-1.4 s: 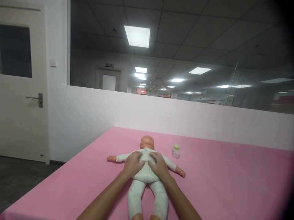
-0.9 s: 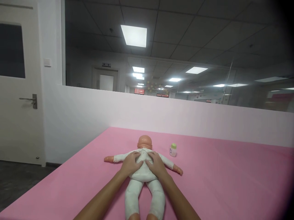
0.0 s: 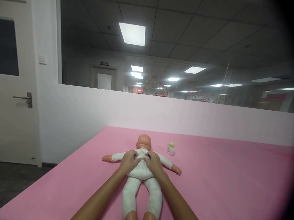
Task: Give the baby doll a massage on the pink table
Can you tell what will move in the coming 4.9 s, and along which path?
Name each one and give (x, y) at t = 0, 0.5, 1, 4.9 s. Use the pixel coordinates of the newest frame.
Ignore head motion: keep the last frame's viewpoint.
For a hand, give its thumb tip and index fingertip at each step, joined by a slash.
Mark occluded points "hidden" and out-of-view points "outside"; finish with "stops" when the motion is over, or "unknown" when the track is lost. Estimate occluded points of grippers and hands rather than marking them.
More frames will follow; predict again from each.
left hand: (139, 158)/(138, 156) (139, 157)/(138, 158) (141, 160)/(140, 152) outside/(183, 205)
right hand: (147, 158)/(145, 156) (147, 158)/(145, 157) (147, 159)/(145, 154) (169, 147)/(168, 149)

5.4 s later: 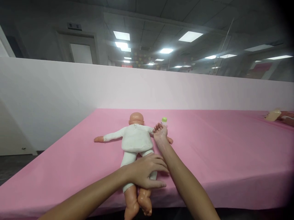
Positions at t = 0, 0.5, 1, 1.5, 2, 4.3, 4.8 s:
left hand: (167, 186)/(174, 171) (166, 180)/(172, 165) (166, 184)/(173, 171) (167, 182)/(173, 167) (167, 173)/(171, 163) (163, 154)/(157, 158) (161, 154)/(158, 158)

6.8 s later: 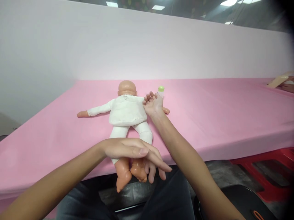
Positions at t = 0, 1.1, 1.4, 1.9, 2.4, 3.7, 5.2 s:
left hand: (158, 155)/(176, 178) (122, 108)/(125, 104) (121, 107)/(123, 106) (120, 108)/(120, 108) (122, 111)/(121, 108) stops
right hand: (154, 92)/(151, 93) (125, 107)/(123, 99) (124, 108)/(123, 106) (128, 108)/(127, 107) (128, 108)/(126, 106) (130, 110)/(128, 106) (128, 109)/(128, 107)

